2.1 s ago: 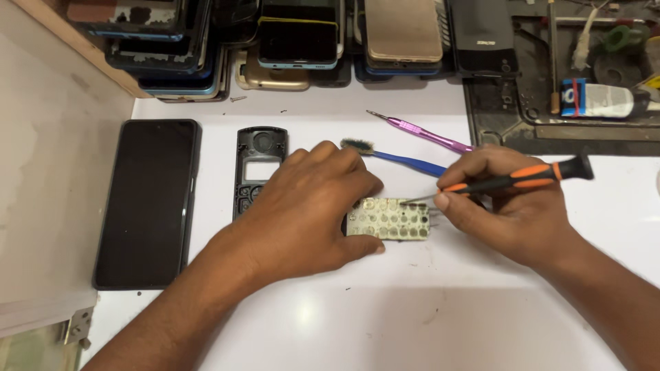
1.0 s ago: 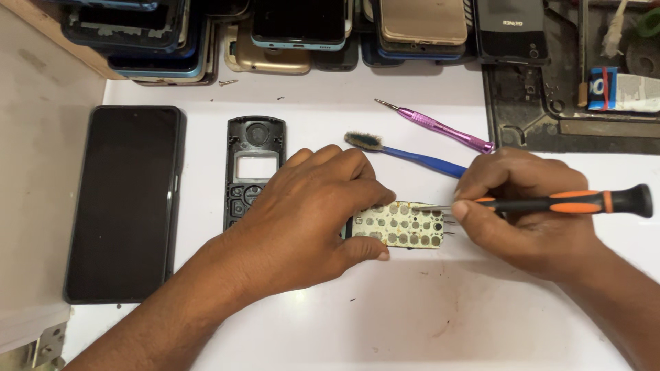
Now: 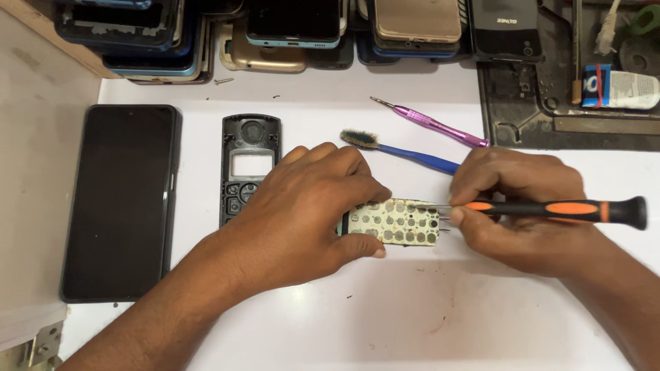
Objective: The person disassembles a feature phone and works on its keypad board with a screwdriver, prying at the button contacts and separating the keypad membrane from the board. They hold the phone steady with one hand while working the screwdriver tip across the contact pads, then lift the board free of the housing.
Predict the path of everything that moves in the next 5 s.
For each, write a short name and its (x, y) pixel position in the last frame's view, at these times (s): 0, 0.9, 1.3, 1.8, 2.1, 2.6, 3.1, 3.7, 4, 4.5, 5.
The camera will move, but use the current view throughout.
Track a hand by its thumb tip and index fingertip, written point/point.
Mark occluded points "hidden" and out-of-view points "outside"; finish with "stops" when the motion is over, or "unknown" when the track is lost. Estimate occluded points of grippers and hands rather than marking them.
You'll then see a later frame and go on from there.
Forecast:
orange and black screwdriver: (527, 209) (500, 224) (501, 232) (502, 233) (500, 234) (499, 237) (522, 213) (534, 188) (534, 190) (518, 240) (515, 233)
phone keypad circuit board with screen: (356, 221) (366, 229) (368, 228) (369, 228) (368, 229) (368, 229) (372, 227) (371, 227) (355, 230) (374, 264) (388, 223)
left hand: (382, 262)/(381, 209) (363, 265)/(357, 218) (359, 259)/(357, 220) (360, 254)/(358, 221) (359, 257)/(362, 218) (360, 260)/(362, 218) (401, 237)/(388, 196) (395, 228)/(355, 197) (379, 238)/(366, 170) (376, 242)/(377, 194) (363, 239)/(358, 140)
right hand: (454, 214)/(463, 208) (434, 232)/(443, 217) (428, 234)/(437, 223) (434, 233)/(443, 223) (436, 233)/(446, 226) (439, 235)/(445, 227) (461, 217)/(465, 204) (479, 185)/(468, 174) (467, 190)/(471, 170) (444, 228)/(453, 211) (452, 224)/(455, 210)

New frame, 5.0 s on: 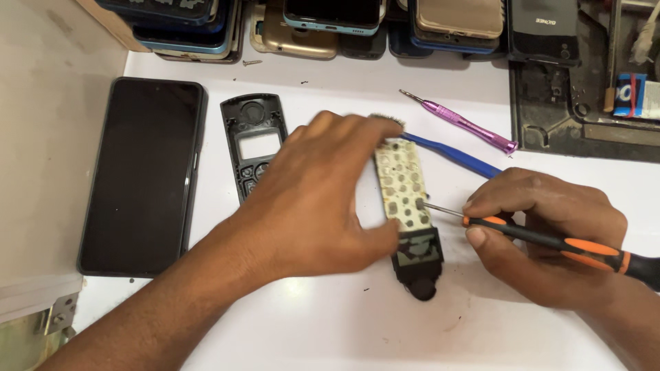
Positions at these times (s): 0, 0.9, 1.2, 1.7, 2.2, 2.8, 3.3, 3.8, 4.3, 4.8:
orange and black screwdriver: (541, 239) (535, 261) (536, 262) (532, 265) (526, 263) (535, 262) (532, 266) (531, 266) (524, 266) (523, 265)
phone keypad circuit board with screen: (410, 220) (422, 251) stops
left hand: (383, 234)/(385, 134) (403, 315)/(419, 170) (402, 313)/(419, 171) (400, 315)/(415, 175) stops
right hand: (475, 226)/(480, 211) (466, 255)/(464, 244) (466, 255)/(463, 244) (470, 259)/(465, 249) (468, 264)/(463, 249) (471, 259)/(465, 248) (467, 261)/(463, 251) stops

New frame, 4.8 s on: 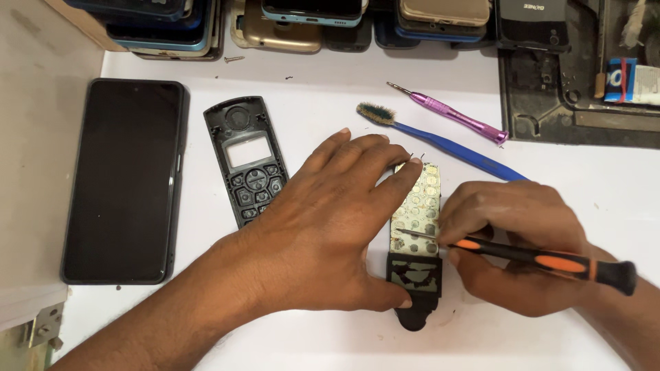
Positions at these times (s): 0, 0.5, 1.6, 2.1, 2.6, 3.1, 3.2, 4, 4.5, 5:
orange and black screwdriver: (517, 255) (511, 254) (520, 251) (513, 254) (531, 248) (525, 235) stops
right hand: (461, 257)/(455, 244) (451, 256)/(449, 241) (459, 250)/(455, 236) (457, 256)/(452, 239) (466, 245)/(464, 235) (461, 237)/(463, 229) (460, 237)/(461, 229) stops

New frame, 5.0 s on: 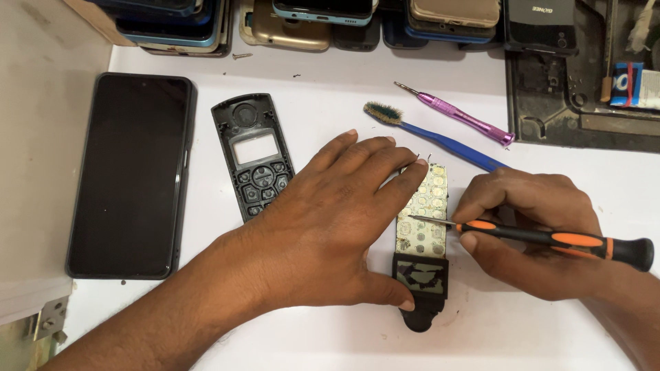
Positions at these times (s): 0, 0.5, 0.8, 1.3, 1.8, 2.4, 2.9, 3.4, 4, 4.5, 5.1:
orange and black screwdriver: (532, 236) (531, 236) (532, 236) (532, 235) (531, 235) (536, 242) (540, 251) (526, 256) (529, 263) (522, 259) (522, 264)
right hand: (465, 237)/(465, 226) (467, 237)/(467, 226) (467, 237)/(467, 226) (466, 236)/(466, 225) (467, 235)/(467, 224) (471, 244)/(471, 236) (471, 251)/(467, 243) (470, 261)/(467, 256) (471, 268)/(467, 263) (464, 263)/(462, 257) (459, 273)/(462, 264)

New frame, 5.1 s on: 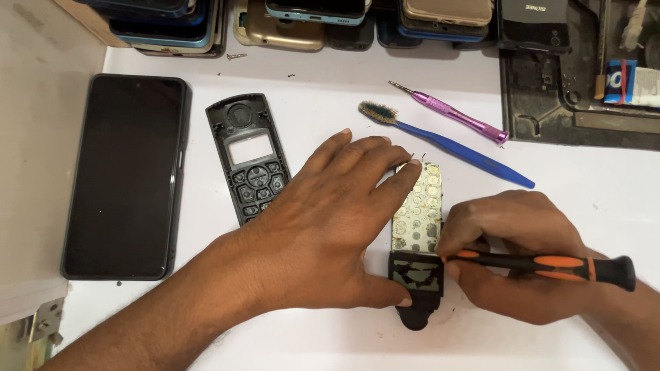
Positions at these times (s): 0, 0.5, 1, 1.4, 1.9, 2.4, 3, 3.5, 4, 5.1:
orange and black screwdriver: (516, 263) (521, 255) (522, 253) (523, 255) (526, 250) (519, 240) (524, 247) (529, 242) (533, 245) (522, 241)
right hand: (454, 272)/(457, 263) (457, 260)/(460, 256) (462, 258)/(463, 253) (460, 260)/(462, 258) (463, 256)/(463, 247) (454, 242)/(460, 237) (463, 248)/(463, 240) (463, 240)/(461, 228) (469, 243)/(463, 232) (459, 238)/(458, 227)

